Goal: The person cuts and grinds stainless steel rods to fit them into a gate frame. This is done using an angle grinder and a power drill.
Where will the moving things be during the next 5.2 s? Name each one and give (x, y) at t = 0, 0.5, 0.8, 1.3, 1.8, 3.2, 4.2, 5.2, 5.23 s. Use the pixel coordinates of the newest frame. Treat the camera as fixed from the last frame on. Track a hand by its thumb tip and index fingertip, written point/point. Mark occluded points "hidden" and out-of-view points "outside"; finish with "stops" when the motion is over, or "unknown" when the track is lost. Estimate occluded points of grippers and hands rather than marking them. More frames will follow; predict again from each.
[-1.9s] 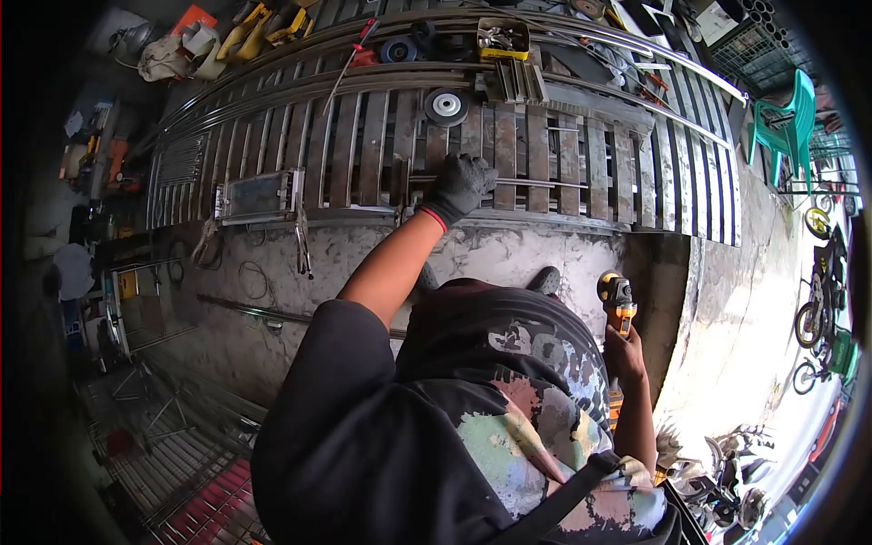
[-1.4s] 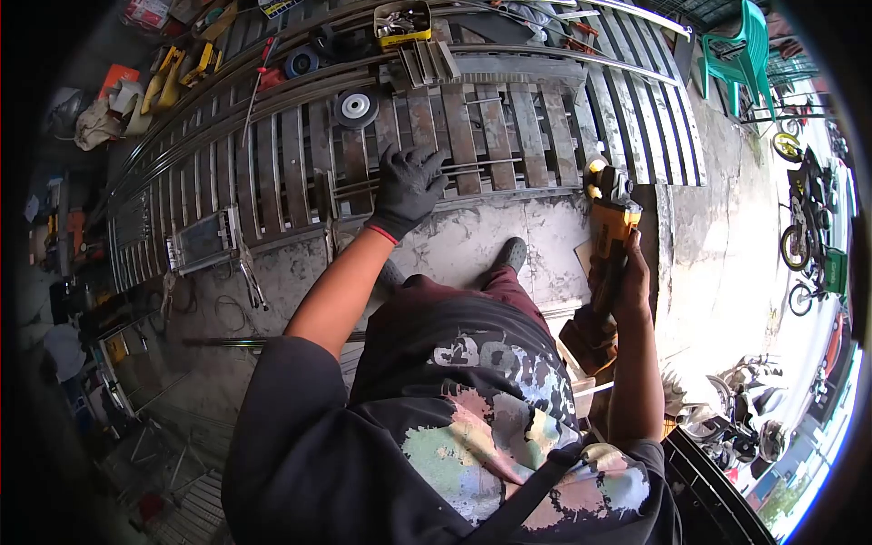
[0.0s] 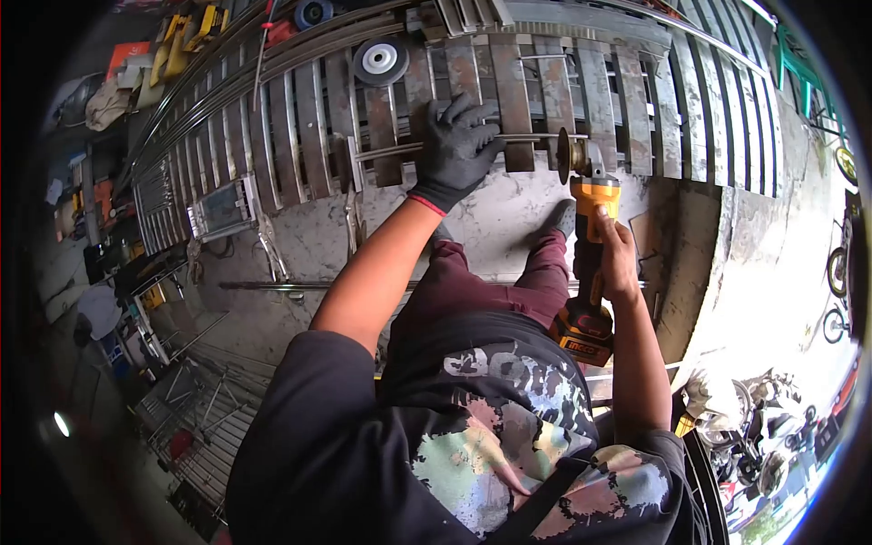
right hand: (600, 206)/(586, 230) (593, 206)/(582, 233) (587, 205)/(577, 231) stops

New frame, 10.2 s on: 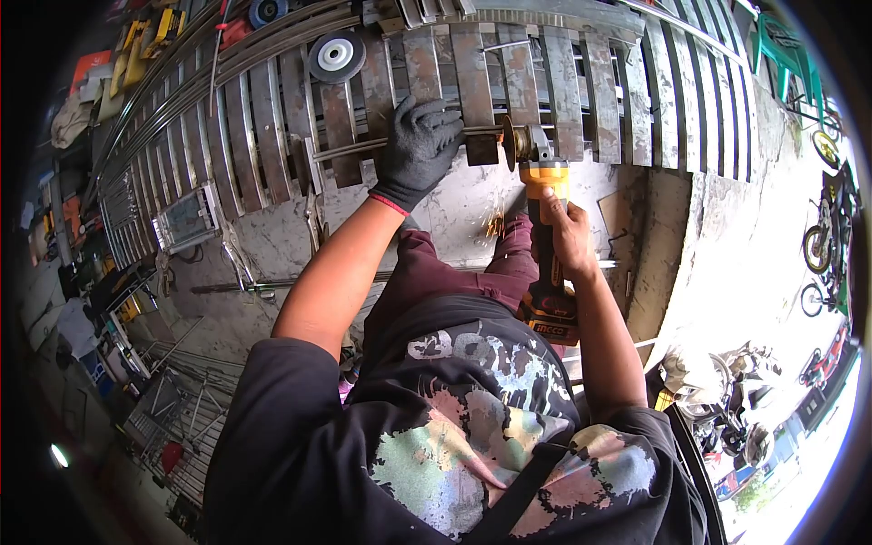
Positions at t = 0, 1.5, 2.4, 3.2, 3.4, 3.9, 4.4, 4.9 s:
yellow and black cordless angle grinder: (546, 213) (641, 237) (597, 255) (553, 298) (539, 304) (533, 299) (566, 275) (576, 256)
short thin stainless steel rod: (422, 139) (405, 138) (329, 232) (344, 303) (346, 300) (339, 299) (314, 279) (93, 475)
left hand: (456, 138)/(461, 125) (455, 121)/(453, 115) (346, 208)/(374, 227) (354, 279)/(382, 291) (354, 277)/(382, 285) (370, 281)/(378, 278) (332, 263)/(338, 254) unknown
right hand: (546, 188)/(540, 220) (621, 222)/(627, 220) (551, 290)/(599, 237) (516, 334)/(561, 284) (504, 339)/(547, 285) (502, 335)/(543, 291) (530, 307)/(566, 259) (543, 284)/(573, 243)

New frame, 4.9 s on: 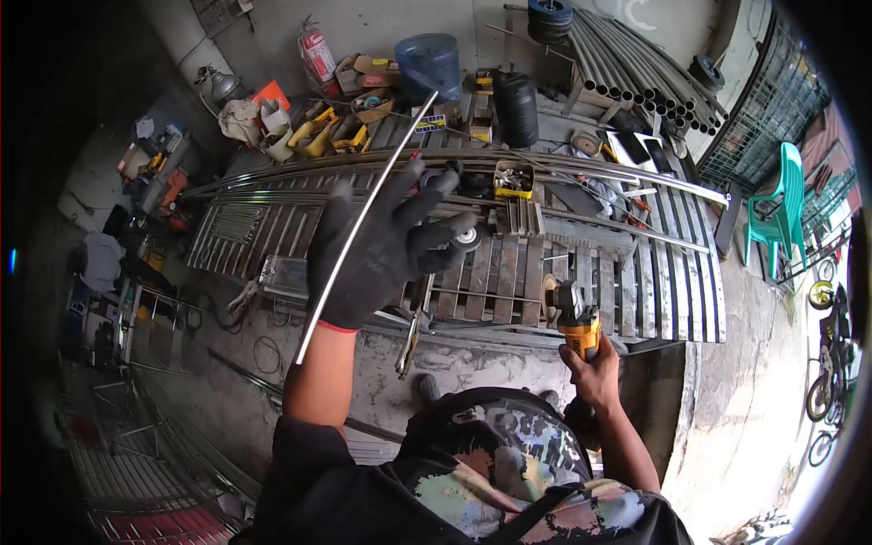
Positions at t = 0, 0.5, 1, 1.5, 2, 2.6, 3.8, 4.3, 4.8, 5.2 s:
yellow and black cordless angle grinder: (580, 341) (581, 344) (577, 353) (567, 353) (566, 348) (541, 356) (536, 355) (569, 334) (523, 340) (492, 358)
short thin stainless steel rod: (357, 225) (441, 312) (437, 324) (430, 331) (439, 353) (427, 352) (430, 348) (391, 365) (343, 352) (329, 329)
left hand: (341, 181)/(430, 166) (459, 289)/(463, 292) (474, 308)/(466, 308) (491, 315)/(478, 316) (457, 338)/(466, 348) (433, 328)/(448, 348) (453, 338)/(456, 342) (436, 360)/(436, 356) (377, 356)/(377, 353) (360, 336)/(361, 336)
right hand: (563, 349)/(579, 341) (561, 353)/(581, 339) (558, 357)/(565, 344) (550, 360)/(557, 349) (544, 358)/(560, 337) (521, 366)/(539, 342) (519, 371)/(536, 346) (559, 334)/(554, 328) (539, 326)/(515, 334) (484, 376)/(496, 353)

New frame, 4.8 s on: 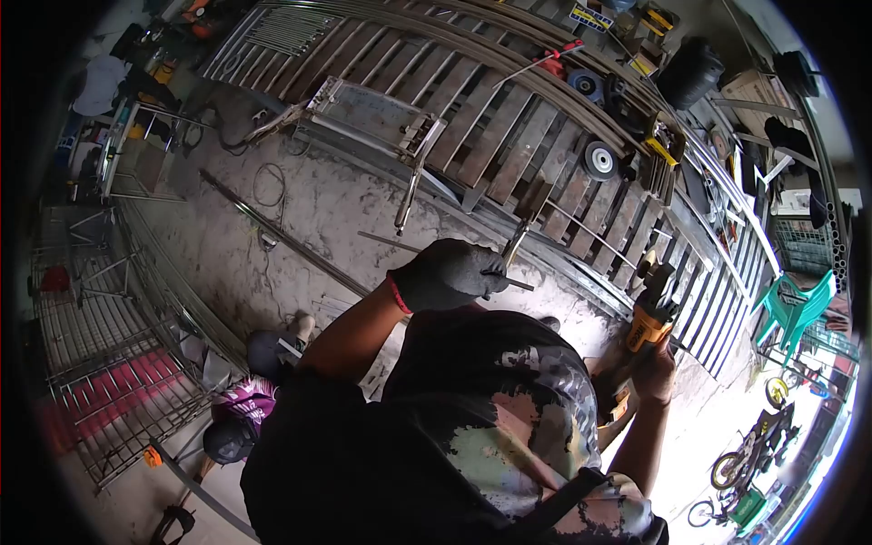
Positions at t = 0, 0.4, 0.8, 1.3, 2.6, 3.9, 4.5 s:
yellow and black cordless angle grinder: (646, 330) (626, 341) (615, 365) (671, 282) (664, 244) stops
short thin stainless steel rod: (447, 260) (449, 225) (493, 240) (511, 321) (315, 219) (344, 104) (347, 106)
left hand: (501, 286)/(496, 278) (489, 253)/(484, 250) (528, 271)/(519, 266) (546, 321)/(536, 315) (357, 227)/(352, 225) (362, 120)/(361, 118) (365, 121)/(365, 120)
right hand: (670, 330)/(638, 316) (619, 364)/(616, 328) (601, 376)/(599, 358) (653, 290)/(665, 262) (629, 256)/(653, 228) (395, 139)/(396, 134) (378, 140)/(387, 125)

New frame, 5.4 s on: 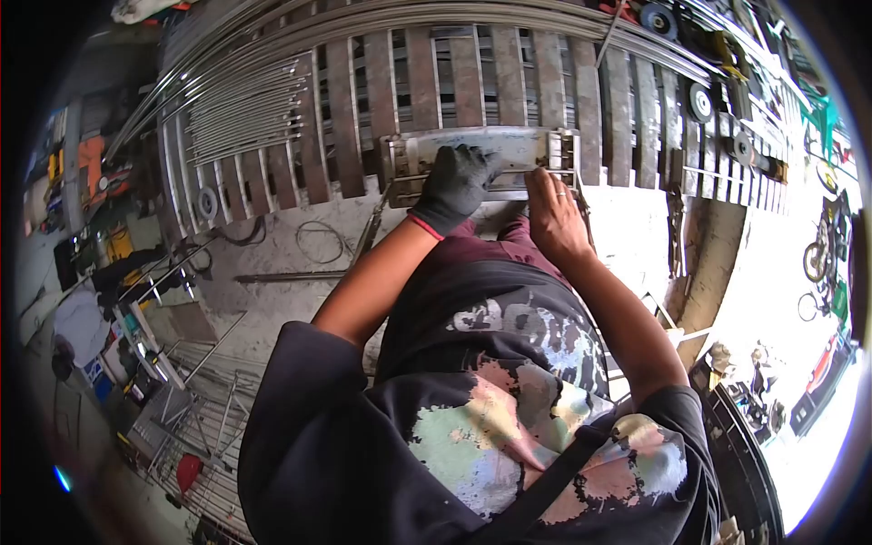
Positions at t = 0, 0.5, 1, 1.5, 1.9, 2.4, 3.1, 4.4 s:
short thin stainless steel rod: (477, 173) (475, 172) (493, 171) (500, 172) (500, 172) (500, 172) (500, 172) hidden
left hand: (496, 170)/(491, 164) (500, 178)/(494, 156) (501, 187)/(487, 132) (525, 201)/(523, 142) (558, 219)/(581, 165) (611, 255)/(641, 233) (683, 280)/(700, 256) (799, 210)/(807, 201)
right hand: (538, 203)/(532, 174) (537, 200)/(532, 173) (535, 215)/(534, 182) (618, 267)/(621, 247) (641, 321)/(651, 310) outside (754, 445)/(785, 438) (814, 277)/(817, 261)

